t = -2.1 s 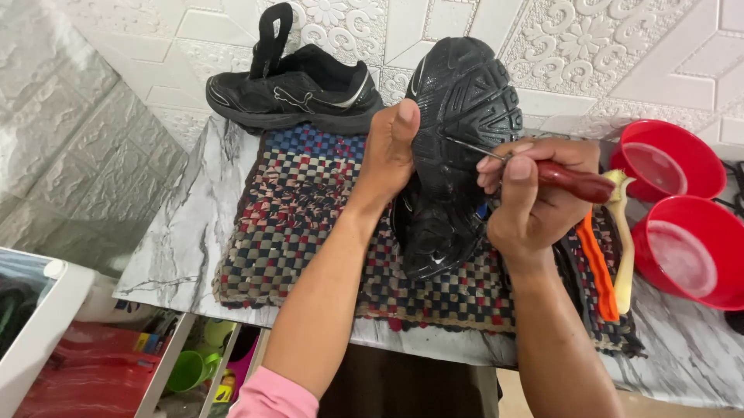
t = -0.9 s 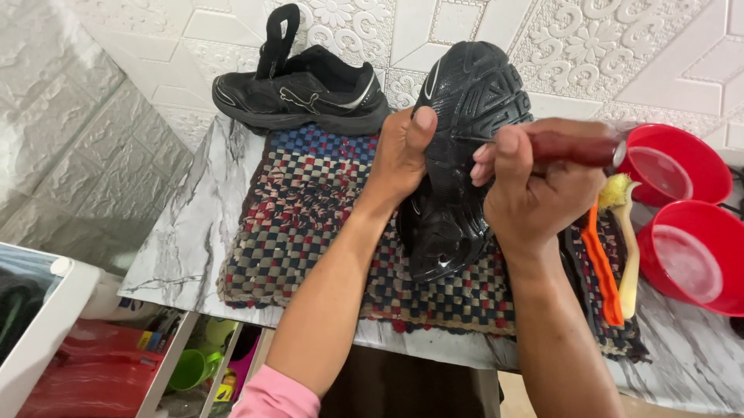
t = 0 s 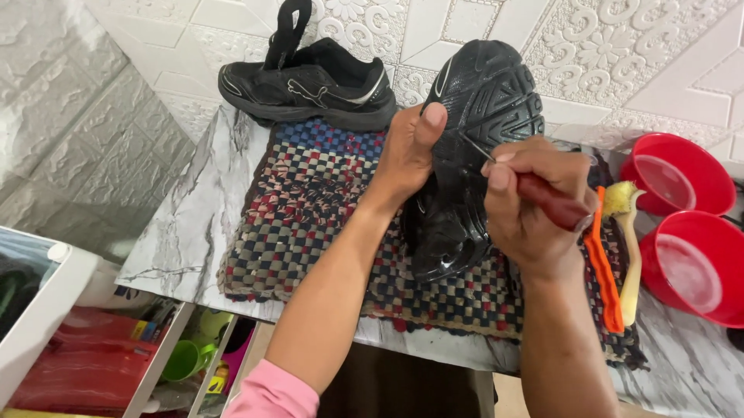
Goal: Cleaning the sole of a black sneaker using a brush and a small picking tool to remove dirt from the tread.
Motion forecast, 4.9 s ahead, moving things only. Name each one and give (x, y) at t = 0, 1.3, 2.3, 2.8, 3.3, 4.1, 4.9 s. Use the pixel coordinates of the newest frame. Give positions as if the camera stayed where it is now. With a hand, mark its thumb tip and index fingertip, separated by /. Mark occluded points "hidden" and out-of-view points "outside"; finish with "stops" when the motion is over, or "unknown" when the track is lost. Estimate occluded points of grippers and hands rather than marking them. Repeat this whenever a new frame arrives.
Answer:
black sneaker: (467, 158) (468, 158) (479, 167) (476, 166) (468, 162) stops
awl with a red handle: (529, 187) (532, 189) (633, 162) (591, 166) (499, 223) (583, 161) (609, 123)
left hand: (439, 110)/(416, 140) (441, 106)/(423, 141) (435, 123)/(422, 154) (441, 117)/(424, 158) (447, 119)/(427, 152) stops
right hand: (500, 171)/(521, 166) (498, 177)/(514, 168) (609, 155)/(603, 134) (556, 149)/(565, 143) (472, 193)/(496, 180) (553, 138)/(565, 135) (566, 88)/(544, 112)

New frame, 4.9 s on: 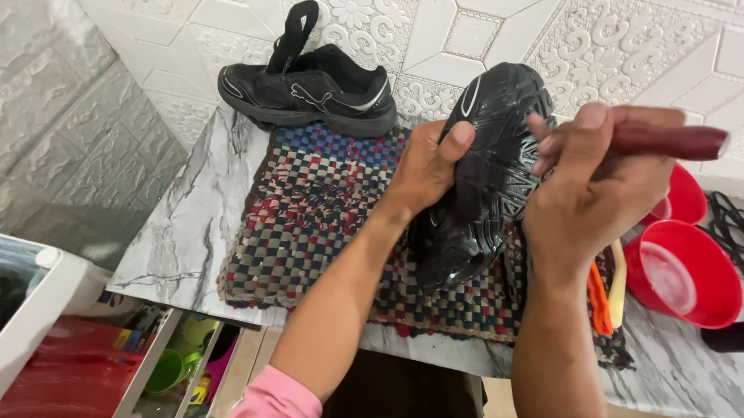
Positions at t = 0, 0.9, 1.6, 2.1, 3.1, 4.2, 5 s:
awl with a red handle: (628, 139) (632, 126) (590, 264) (578, 299) (532, 291) (631, 228) (586, 179)
left hand: (471, 128)/(443, 159) (470, 132)/(445, 158) (457, 123)/(434, 150) (458, 119)/(432, 150) (460, 116)/(429, 148) (448, 115)/(428, 148) (459, 123)/(430, 154)
right hand: (591, 105)/(563, 126) (606, 95)/(585, 125) (568, 249)/(575, 239) (568, 280)/(553, 256) (522, 283)/(530, 265) (606, 217)/(655, 215) (557, 168)/(593, 160)

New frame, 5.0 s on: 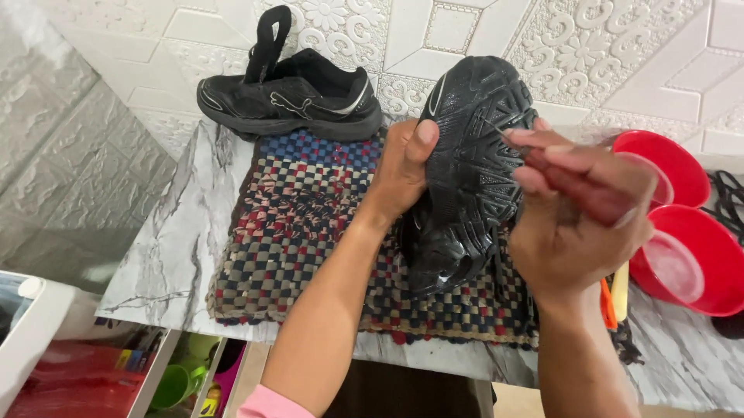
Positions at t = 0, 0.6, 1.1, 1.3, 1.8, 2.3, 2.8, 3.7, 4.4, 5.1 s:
black sneaker: (467, 172) (468, 171) (470, 172) (466, 171) (464, 168) (465, 170) (443, 162) (446, 167) (450, 169) (445, 172)
awl with a red handle: (564, 180) (595, 189) (582, 172) (581, 159) (608, 196) (555, 251) (544, 273) (500, 292) (480, 307) (501, 299)
left hand: (432, 127)/(410, 159) (432, 120)/(412, 158) (435, 124)/(414, 161) (432, 123)/(413, 162) (419, 117)/(406, 152) (421, 115)/(402, 149) (383, 106)/(384, 88) (399, 104)/(391, 146) (411, 110)/(393, 147) (407, 110)/(389, 147)
right hand: (533, 170)/(570, 159) (572, 183)/(617, 165) (564, 168)/(591, 150) (566, 156)/(576, 146) (589, 183)/(601, 176) (524, 230)/(542, 235) (527, 259)/(564, 262) (476, 281)/(510, 288) (453, 283)/(462, 290) (483, 283)/(516, 301)

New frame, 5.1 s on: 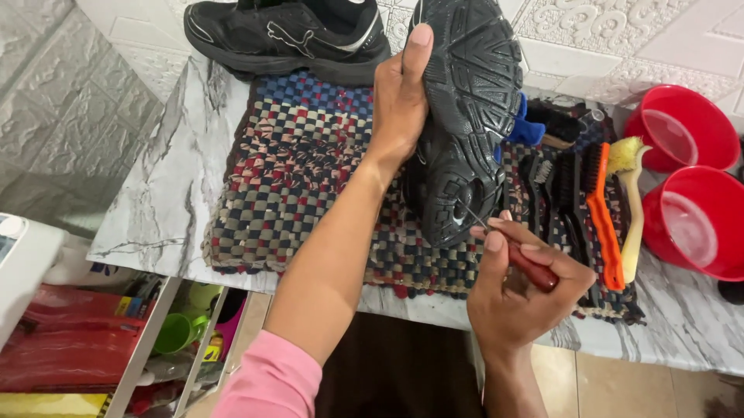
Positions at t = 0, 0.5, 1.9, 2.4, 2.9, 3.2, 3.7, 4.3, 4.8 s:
black sneaker: (463, 116) (468, 116) (451, 117) stops
awl with a red handle: (516, 254) (516, 248) (525, 233) (525, 230) (535, 248) (522, 250) (524, 258) (618, 237) (536, 239)
left hand: (425, 37)/(401, 87) (431, 40)/(406, 87) (402, 30)/(387, 85) (406, 30)/(387, 85) (400, 32)/(386, 86) (400, 29)/(385, 85) (400, 31)/(385, 89) (394, 25)/(429, 41) (386, 27)/(448, 14)
right hand: (499, 238)/(533, 256) (496, 234)/(533, 256) (500, 222)/(540, 228) (504, 215)/(545, 226) (520, 230)/(559, 241) (498, 236)/(542, 250) (504, 240)/(542, 255) (607, 215)/(625, 223) (512, 228)/(521, 223)

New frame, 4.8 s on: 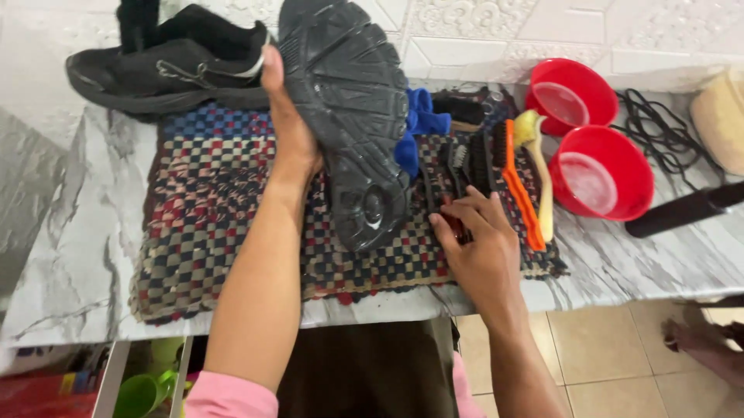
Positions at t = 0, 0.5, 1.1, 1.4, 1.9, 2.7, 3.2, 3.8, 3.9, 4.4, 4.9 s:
black sneaker: (355, 122) (352, 118) (360, 119) (372, 120) stops
large black brush: (481, 172) (481, 172) (490, 180) (537, 127) (388, 93) outside outside outside outside outside (456, 36)
left hand: (265, 54)/(327, 31) (268, 57)/(303, 30) (287, 55)/(327, 43) (306, 58)/(348, 93) (311, 49)/(342, 99) (312, 52)/(306, 105) (317, 52)/(319, 113) (314, 52)/(318, 114) (316, 54)/(318, 113) (312, 53)/(309, 112) (314, 54)/(310, 111)
right hand: (435, 217)/(443, 210) (529, 190)/(539, 179) (491, 202)/(506, 210) (537, 159)/(534, 142) (418, 134)/(394, 114) outside (401, 57)/(428, 26) (384, 46)/(399, 41) (393, 38)/(404, 40) (456, 10)/(444, 28) (504, 8)/(493, 43)

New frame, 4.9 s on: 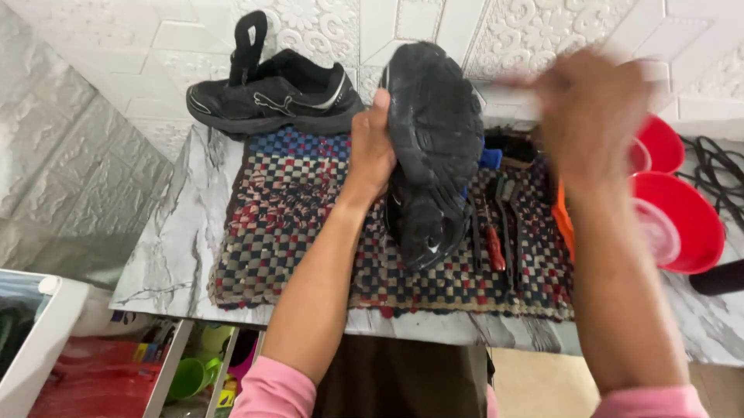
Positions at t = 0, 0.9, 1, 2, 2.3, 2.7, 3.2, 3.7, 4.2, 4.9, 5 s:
black sneaker: (432, 153) (429, 159) (431, 159) (432, 156) (430, 155) (427, 153) (434, 155) (429, 156) (436, 161) (443, 165) (444, 166)
large black brush: (511, 86) (454, 139) (456, 137) (471, 168) (465, 185) (479, 171) (479, 187) (503, 199) (457, 146) (482, 52) (522, 44)
left hand: (386, 97)/(375, 141) (380, 110)/(415, 139) (381, 110)/(415, 139) (386, 106)/(396, 148) (380, 98)/(373, 138) (384, 100)/(405, 136) (391, 102)/(382, 146) (378, 99)/(389, 140) (388, 109)/(399, 149) (379, 117)/(402, 144) (382, 115)/(404, 151)
right hand: (560, 60)/(547, 90) (452, 127)/(495, 140) (466, 126)/(504, 138) (477, 171)/(539, 184) (474, 181)/(536, 179) (475, 172)/(515, 179) (493, 182)/(542, 175) (511, 193)/(568, 197) (465, 142)/(526, 151) (477, 32)/(547, 93) (527, 14)/(550, 63)

